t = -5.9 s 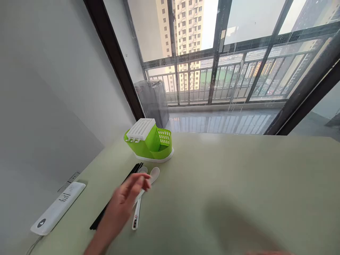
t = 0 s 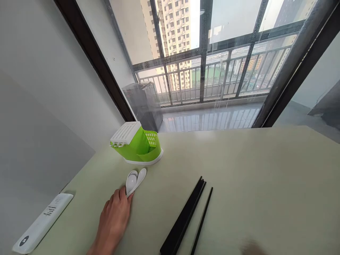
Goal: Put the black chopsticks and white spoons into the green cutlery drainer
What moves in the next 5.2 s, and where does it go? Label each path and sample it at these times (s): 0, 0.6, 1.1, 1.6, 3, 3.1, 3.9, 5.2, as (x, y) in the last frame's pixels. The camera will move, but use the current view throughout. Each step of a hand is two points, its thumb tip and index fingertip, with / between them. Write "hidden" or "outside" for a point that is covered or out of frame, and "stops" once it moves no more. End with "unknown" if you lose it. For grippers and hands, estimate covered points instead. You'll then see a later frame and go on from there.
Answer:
large white spoon: (136, 183) (149, 181) (226, 193) (250, 193) (239, 206) (239, 206) (239, 211) (246, 224)
pair of white spoons: (130, 181) (144, 180) (211, 187) (209, 183) (233, 197) (232, 197) (230, 199) (232, 209)
left hand: (130, 194)/(127, 192) (131, 200)/(139, 189) (189, 204)/(201, 189) (200, 192)/(205, 201) (239, 208)/(232, 193) (238, 209)/(230, 193) (232, 223)/(222, 193) (235, 219)/(220, 194)

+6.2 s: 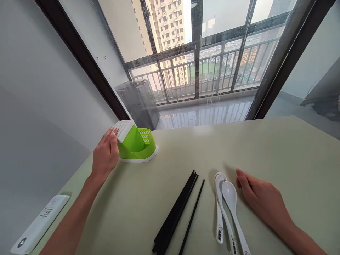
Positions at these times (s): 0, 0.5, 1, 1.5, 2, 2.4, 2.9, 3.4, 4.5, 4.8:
green cutlery drainer: (134, 142) (148, 142) (172, 141) (202, 142) (210, 142) (207, 142) stops
pair of black chopsticks: (173, 210) (173, 210) (173, 210) (173, 210) (173, 210) (173, 210) (176, 204) (172, 203) (164, 187) (166, 183)
left hand: (114, 136)/(121, 129) (130, 135)/(137, 130) (162, 132)/(168, 127) (198, 132)/(201, 125) (213, 143)/(214, 126) (180, 170)/(180, 169) (186, 198)/(176, 194) (180, 198)/(171, 195) (161, 192)/(160, 192) (156, 187)/(159, 193)
right hand: (237, 174)/(243, 192) (237, 174)/(243, 192) (236, 174)/(242, 191) (234, 173)/(240, 190) (234, 173)/(237, 187) (234, 172)/(239, 189) stops

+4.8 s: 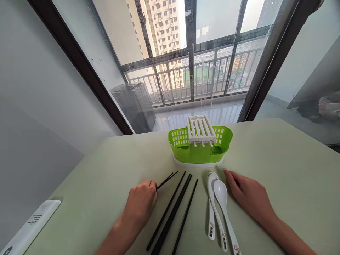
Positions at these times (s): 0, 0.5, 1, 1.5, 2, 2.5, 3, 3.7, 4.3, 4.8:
pair of black chopsticks: (160, 185) (165, 176) (180, 175) (183, 176) (185, 177) (184, 175) (141, 151) (180, 127) (185, 125) (185, 125)
left hand: (151, 189)/(154, 195) (165, 169)/(162, 166) (170, 167)/(167, 167) (174, 170)/(172, 170) (177, 173)/(176, 173) (176, 172)/(178, 172) (129, 145)/(130, 147) (183, 122)/(179, 125) (176, 119)/(175, 116) (177, 188)/(170, 190)
right hand: (224, 174)/(233, 190) (230, 173)/(235, 188) (214, 200)/(215, 202) (213, 198)/(214, 200) (215, 195)/(217, 197) (215, 192)/(221, 199) (217, 189)/(223, 200) (216, 182)/(222, 194) (217, 180)/(223, 192) (223, 172)/(228, 185)

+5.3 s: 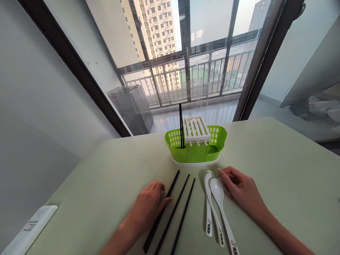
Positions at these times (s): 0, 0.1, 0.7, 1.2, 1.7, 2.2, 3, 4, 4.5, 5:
pair of black chopsticks: (163, 208) (160, 208) (153, 159) (185, 179) (190, 178) (189, 179) (127, 133) (176, 127) stops
pair of black chopsticks: (178, 214) (178, 214) (178, 214) (178, 214) (178, 214) (178, 214) (178, 214) (178, 214) (178, 214) (176, 205)
left hand: (169, 198)/(164, 196) (165, 196)/(163, 196) (158, 160)/(155, 158) (176, 170)/(176, 170) (177, 172)/(178, 170) (178, 172)/(180, 173) (128, 130)/(130, 133) (182, 130)/(176, 127) (179, 173)/(174, 177) (170, 213)/(173, 213)
right hand: (219, 172)/(225, 184) (219, 172)/(224, 184) (217, 173)/(223, 185) (212, 186)/(200, 181) (208, 186)/(198, 184) (209, 188)/(199, 184) (216, 180)/(210, 176) (214, 180)/(208, 178) (219, 174)/(216, 175) (221, 174)/(218, 174)

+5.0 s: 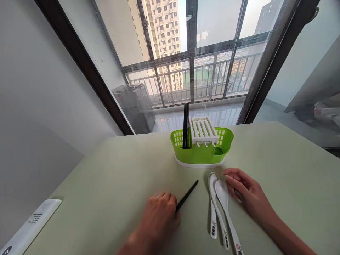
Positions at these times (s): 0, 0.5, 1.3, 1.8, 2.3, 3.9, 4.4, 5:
pair of black chopsticks: (180, 205) (180, 178) (186, 177) (186, 177) (186, 177) (182, 127) stops
left hand: (173, 212)/(175, 212) (183, 180)/(182, 180) (188, 176)/(188, 177) (186, 175)/(187, 176) (174, 170)/(175, 171) (149, 121)/(154, 126) (186, 176)/(184, 188) (188, 180)/(187, 192)
right hand: (226, 175)/(223, 175) (223, 178)/(220, 182) (214, 190)/(210, 192) (215, 191)/(210, 190) (215, 192)/(210, 191) (223, 173)/(220, 179) (220, 179)/(221, 182) (223, 183)/(224, 190)

